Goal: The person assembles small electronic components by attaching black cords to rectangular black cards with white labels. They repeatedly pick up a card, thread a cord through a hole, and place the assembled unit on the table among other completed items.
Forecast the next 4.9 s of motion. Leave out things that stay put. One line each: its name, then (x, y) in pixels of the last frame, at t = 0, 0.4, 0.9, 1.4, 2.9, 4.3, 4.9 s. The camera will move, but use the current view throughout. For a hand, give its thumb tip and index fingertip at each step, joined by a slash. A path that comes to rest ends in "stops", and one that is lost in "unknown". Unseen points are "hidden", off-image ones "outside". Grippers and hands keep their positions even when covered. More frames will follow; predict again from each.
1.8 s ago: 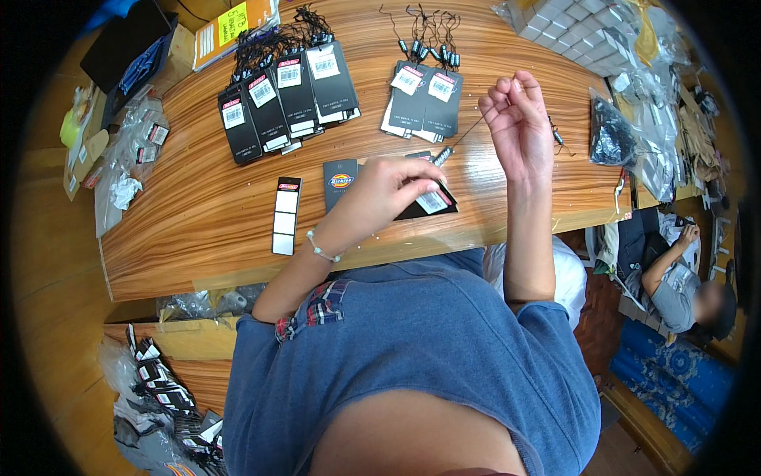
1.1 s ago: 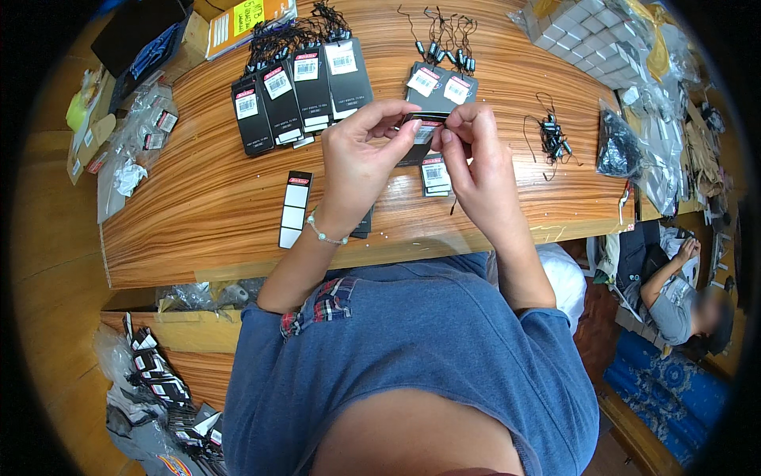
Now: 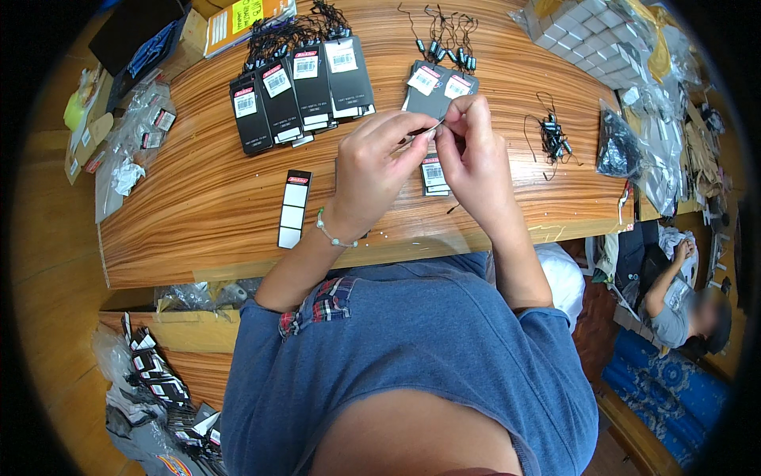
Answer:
black card tag with barcode label: (426, 133) (387, 88) (447, 145) (465, 166) (414, 170) (422, 181) (400, 167)
black cord with plastic seal: (440, 123) (442, 121) (468, 132) (456, 174) hidden (425, 129) (444, 108)
white label strip with black border: (293, 209) (293, 209) (293, 209) (289, 212) (383, 173) hidden (392, 204)
left hand: (425, 137)/(430, 125) (423, 143)/(434, 131) (434, 162)/(443, 153) (312, 181)/(313, 152) (401, 143)/(402, 117) (397, 153)/(393, 135) (401, 148)/(404, 127)
right hand: (444, 128)/(455, 114) (448, 121)/(443, 112) (506, 92)/(497, 91) (547, 142)/(537, 109) (427, 136)/(438, 109) (486, 84)/(471, 85) (506, 78)/(496, 77)

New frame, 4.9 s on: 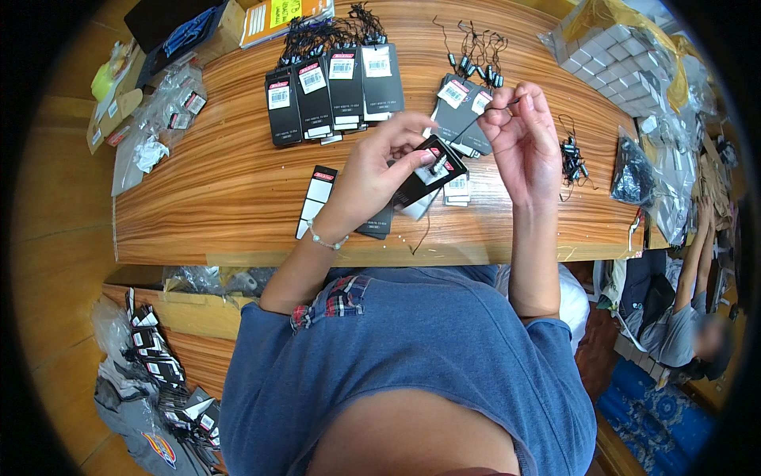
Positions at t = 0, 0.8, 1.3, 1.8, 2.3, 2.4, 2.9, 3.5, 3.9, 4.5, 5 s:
black card tag with barcode label: (426, 173) (444, 162) (452, 166) (393, 232) (471, 145) (478, 144) (487, 119) (469, 125) (474, 122) (480, 123) (480, 123)
black cord with plastic seal: (473, 121) (426, 138) (432, 142) (440, 153) (521, 119) (527, 118) (546, 91) (546, 71) (529, 68) (492, 75) (497, 81)
white label strip with black border: (419, 205) (445, 170) (452, 176) (391, 236) (431, 189) (439, 180) (469, 145) (443, 148) (454, 144) (460, 140) (460, 140)
left hand: (429, 155)/(434, 135) (435, 149)/(424, 132) (435, 147)/(434, 132) (438, 162)/(443, 146) (480, 171)/(473, 116) (479, 168)/(480, 125) (487, 125)/(488, 107) (479, 99)/(480, 91) (481, 103)/(488, 84) (551, 253)/(586, 221) (576, 430)/(599, 418)
right hand: (532, 99)/(524, 96) (470, 135)/(460, 126) (456, 144)/(462, 136) (452, 158)/(444, 166) (511, 120)/(495, 118) (517, 118)/(501, 115) (551, 75)/(530, 79) (573, 44)/(554, 41) (553, 7)/(538, 9) (491, 15)/(485, 21) (510, 18)/(510, 13)

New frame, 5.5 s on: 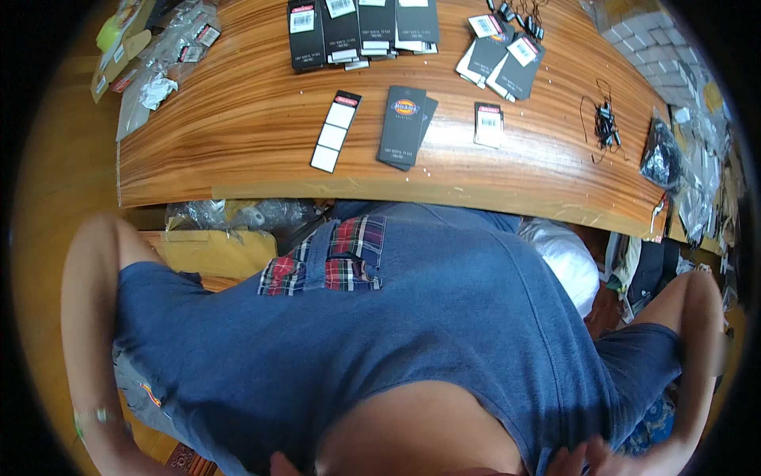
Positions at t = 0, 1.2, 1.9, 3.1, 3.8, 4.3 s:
black card tag with logo: (402, 125) (402, 125) (397, 127) (416, 130) (450, 145) (443, 151)
small barcode label: (487, 124) (487, 124) (484, 121) (417, 104) (461, 134) (457, 140)
black cord with plastic seal: hidden hidden hidden (614, 134) (590, 130) (481, 91)
left hand: outside (321, 260)/(318, 255) (393, 127)/(386, 83) (408, 98)/(411, 71) (449, 119)/(463, 111) (447, 125)/(455, 119)
right hand: (544, 387)/(527, 375) (502, 281)/(500, 275) (487, 126)/(491, 97) (622, 137)/(624, 132) (598, 109)/(605, 98) (565, 30)/(560, 16)

